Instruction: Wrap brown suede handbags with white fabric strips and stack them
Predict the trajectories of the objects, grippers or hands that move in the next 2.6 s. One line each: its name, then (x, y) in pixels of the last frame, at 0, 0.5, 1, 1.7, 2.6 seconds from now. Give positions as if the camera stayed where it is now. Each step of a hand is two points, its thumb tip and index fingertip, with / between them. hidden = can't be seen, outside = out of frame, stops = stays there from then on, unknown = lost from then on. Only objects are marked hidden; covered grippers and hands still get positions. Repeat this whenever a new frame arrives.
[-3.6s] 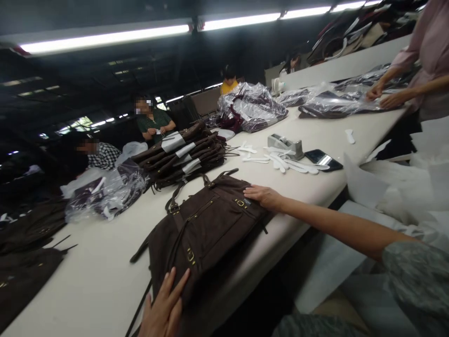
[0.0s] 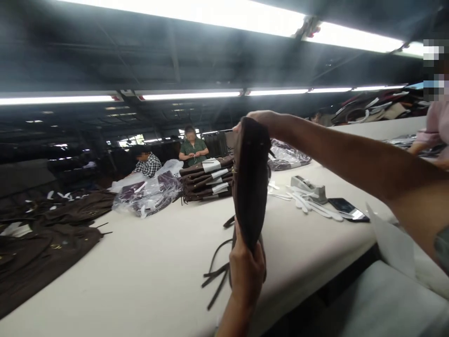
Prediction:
brown suede handbag: (250, 187) (247, 214) (245, 237) (259, 219) (259, 219)

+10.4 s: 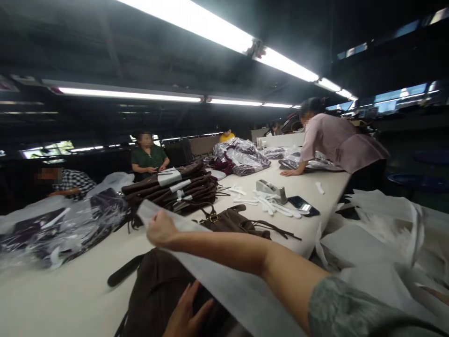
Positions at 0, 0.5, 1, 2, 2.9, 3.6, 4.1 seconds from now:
brown suede handbag: (189, 276) (189, 276) (189, 276) (189, 276) (189, 276) (189, 276) (217, 264)
white fabric strip: (224, 281) (264, 274) (270, 278) (232, 282) (219, 303) (224, 307) (265, 268)
right hand: (147, 231)/(147, 223) (227, 247)/(223, 241) (241, 249)/(243, 229) (215, 237)/(212, 236) (214, 262)/(209, 255) (219, 271)/(218, 248) (260, 230)/(258, 221)

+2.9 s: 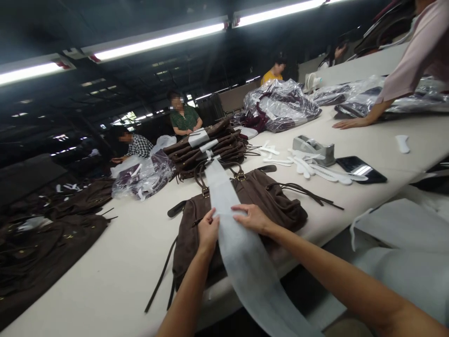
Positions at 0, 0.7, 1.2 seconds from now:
white fabric strip: (240, 245) (244, 249) (285, 233)
left hand: (220, 215)/(213, 209) (219, 223)/(217, 216) (235, 258)/(240, 240)
right hand: (236, 216)/(232, 210) (240, 224)/(240, 205) (284, 197)/(284, 186)

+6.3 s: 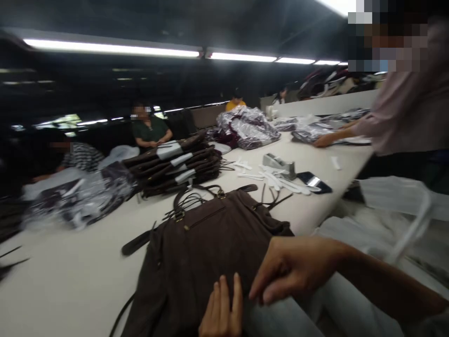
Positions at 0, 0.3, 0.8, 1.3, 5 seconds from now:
white fabric strip: (277, 318) (189, 203) (191, 205) (194, 203) (204, 202)
right hand: (263, 299)/(249, 297) (205, 207)/(201, 209) (203, 211)/(201, 214) (200, 199)/(203, 197) (211, 217)/(214, 196)

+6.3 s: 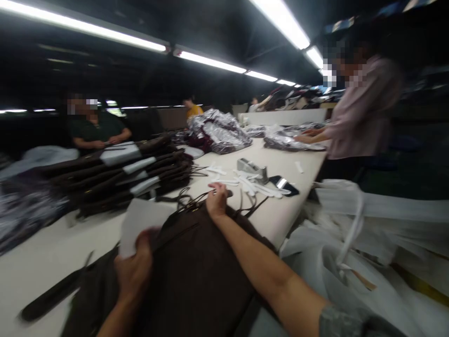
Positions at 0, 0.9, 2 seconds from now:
white fabric strip: (144, 223) (180, 231) (167, 182)
left hand: (151, 230)/(151, 233) (174, 243)/(183, 229) (206, 264)/(194, 244)
right hand: (214, 196)/(209, 187) (180, 220)/(176, 215) (166, 185)/(168, 190)

